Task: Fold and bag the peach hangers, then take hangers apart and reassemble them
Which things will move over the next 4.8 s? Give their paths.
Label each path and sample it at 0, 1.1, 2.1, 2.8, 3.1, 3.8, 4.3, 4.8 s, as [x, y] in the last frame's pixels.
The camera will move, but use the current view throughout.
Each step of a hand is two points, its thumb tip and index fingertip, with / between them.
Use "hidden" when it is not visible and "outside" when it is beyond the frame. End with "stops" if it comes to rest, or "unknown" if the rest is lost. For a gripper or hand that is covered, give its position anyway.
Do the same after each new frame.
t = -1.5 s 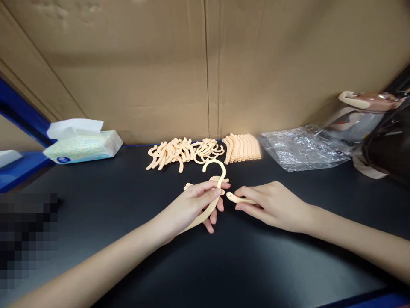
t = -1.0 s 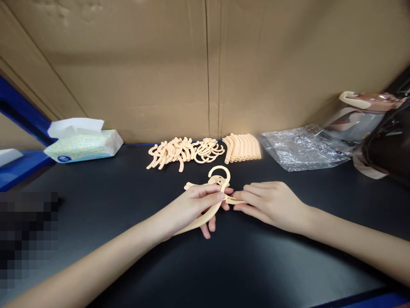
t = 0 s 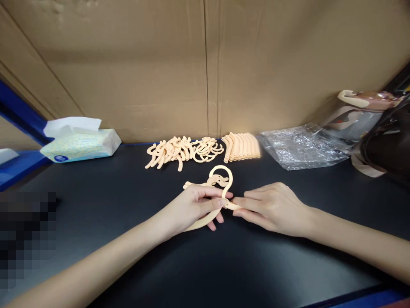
peach hanger arm with hook: [213, 216] [212, 217] [212, 218] [213, 218] [216, 226] [247, 201] stops
peach hanger arm: [243, 206] [247, 197] [237, 179] [233, 177] [229, 177] [244, 175] [243, 184] [243, 181]
left hand: [232, 200]/[235, 202] [233, 203]/[230, 216] [232, 204]/[230, 216] [230, 203]/[230, 216] [234, 219]/[236, 209] [222, 208]/[227, 204] [220, 207]/[224, 204] [212, 191]/[221, 181]
right hand: [237, 212]/[239, 208] [238, 207]/[241, 201] [238, 204]/[230, 190] [237, 208]/[228, 193] [237, 204]/[233, 195] [252, 179]/[246, 176] [250, 183]/[245, 184] [248, 183]/[245, 180]

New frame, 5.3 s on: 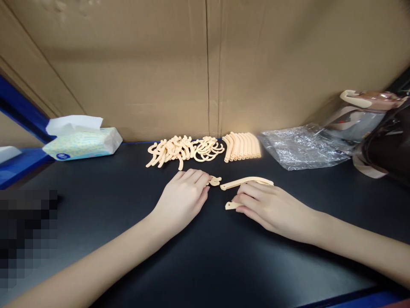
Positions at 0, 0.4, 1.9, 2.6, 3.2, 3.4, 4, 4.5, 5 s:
peach hanger arm with hook: [247, 204] [247, 195] [244, 199] stops
peach hanger arm: [247, 180] [247, 170] [245, 168] [245, 166] [243, 168] [244, 168] [245, 170] [243, 174] [244, 174]
peach hanger end clip: [207, 183] [205, 183] [213, 203] [215, 205] stops
left hand: [206, 187]/[210, 183] [203, 183]/[210, 180] [226, 205]/[211, 207] stops
right hand: [238, 209]/[238, 208] [243, 198]/[234, 196] [238, 204]/[231, 200] [236, 206]/[232, 200] [236, 206]/[231, 201] [236, 205]/[231, 200] [237, 205]/[231, 201] [238, 206]/[232, 205] [237, 206]/[231, 206]

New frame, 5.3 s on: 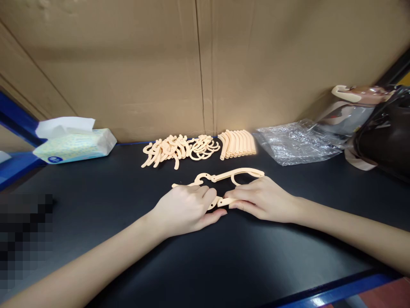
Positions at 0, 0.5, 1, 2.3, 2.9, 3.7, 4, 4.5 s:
peach hanger arm with hook: [240, 199] [240, 199] [239, 200] [242, 206] [243, 207] [238, 211] [240, 218] [245, 216]
peach hanger arm: [238, 171] [238, 172] [239, 171] [233, 169] [236, 158] [236, 161] stops
peach hanger end clip: [210, 204] [210, 205] [211, 207] [211, 216] [211, 187] [232, 203] [232, 208] [233, 209]
left hand: [225, 208]/[206, 206] [226, 214]/[205, 208] [225, 211]/[207, 210] [217, 223]/[212, 222] [212, 208]/[222, 214] [213, 207]/[230, 209] [214, 210]/[233, 214] [234, 248]/[232, 217]
right hand: [233, 204]/[226, 201] [233, 204]/[224, 200] [234, 204]/[225, 200] [240, 176]/[234, 178] [245, 170]/[233, 166] [241, 175]/[231, 168] stops

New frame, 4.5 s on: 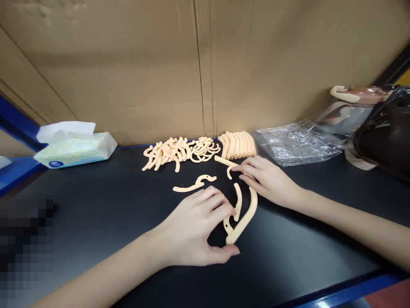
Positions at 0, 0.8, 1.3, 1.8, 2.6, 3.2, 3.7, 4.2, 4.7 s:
peach hanger arm with hook: [247, 218] [239, 210] [239, 207] [239, 207] [240, 203] [239, 198] [236, 207] [216, 217] [200, 198]
peach hanger arm: [235, 166] [235, 167] [235, 168] [235, 170] [235, 171] [233, 176] [242, 187] [236, 206] [215, 217]
peach hanger end clip: [235, 211] [223, 210] [221, 207] [221, 207] [221, 199] [219, 187] [222, 188] [220, 191] [208, 189]
peach hanger end clip: [197, 184] [197, 184] [197, 184] [197, 184] [197, 184] [197, 184] [202, 173] [206, 168] [208, 169]
left hand: [237, 252]/[234, 220] [217, 223]/[237, 213] [215, 218]/[234, 212] [216, 218]/[235, 212] [215, 210]/[233, 206] [214, 201]/[228, 193] [217, 200]/[224, 190] [221, 198]/[221, 195] [192, 199]/[200, 203]
right hand: [242, 176]/[232, 171] [242, 178]/[233, 173] [243, 178]/[233, 175] [243, 179]/[233, 176] [243, 178]/[234, 177] [240, 183]/[236, 182] [240, 187]/[236, 188] [241, 183]/[230, 183] [225, 175]/[220, 176]

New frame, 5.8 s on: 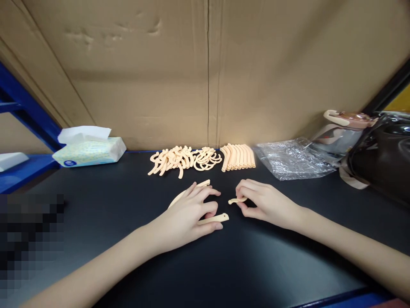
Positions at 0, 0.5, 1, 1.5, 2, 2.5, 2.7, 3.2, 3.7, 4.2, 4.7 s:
peach hanger arm with hook: [189, 190] [193, 190] [196, 188] [198, 189] [198, 191] [197, 193] [198, 193] [198, 191] [193, 190] stops
peach hanger arm: [205, 222] [210, 215] [211, 213] [213, 211] [215, 214] [215, 216] [215, 215] [218, 222] [217, 221] [214, 239] [213, 242]
peach hanger end clip: [243, 199] [243, 194] [242, 198] [244, 199] [244, 205] [242, 209] [242, 210] [244, 214] [228, 197] [227, 218] [228, 222]
left hand: [220, 224]/[207, 225] [214, 216]/[215, 219] [217, 211]/[219, 215] [223, 213]/[229, 209] [224, 216]/[228, 215] [224, 219]/[223, 221] [223, 219]/[223, 221] [219, 217]/[212, 220] [205, 198]/[212, 189] [207, 195]/[210, 183] [206, 195]/[207, 185]
right hand: [241, 199]/[243, 204] [242, 195]/[236, 195] [238, 201]/[233, 207] [233, 204]/[236, 211] [234, 208]/[241, 215] [236, 210]/[241, 213] [236, 213]/[243, 212] [238, 220]/[241, 215] [246, 212]/[233, 217] [242, 222]/[232, 227] [234, 267]/[224, 231]

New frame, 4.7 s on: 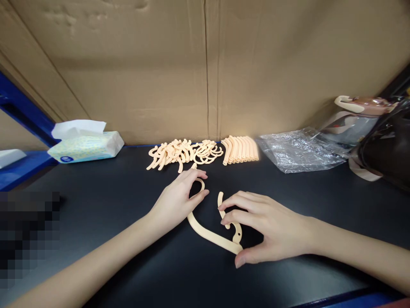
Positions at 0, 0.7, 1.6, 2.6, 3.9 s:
peach hanger arm with hook: [190, 187] [190, 189] [195, 192] [207, 224] [230, 210]
peach hanger arm: [214, 239] [215, 229] [216, 222] [233, 220] [232, 178]
peach hanger end clip: [229, 219] [221, 212] [228, 206] [223, 199] [215, 184]
left hand: [206, 190]/[207, 179] [206, 187]/[208, 191] [193, 193]/[215, 196] [201, 196]/[219, 188] [214, 213]/[223, 181]
right hand: [236, 265]/[225, 228] [236, 237]/[222, 222] [245, 213]/[224, 215] [237, 204]/[225, 194] [240, 188]/[248, 196]

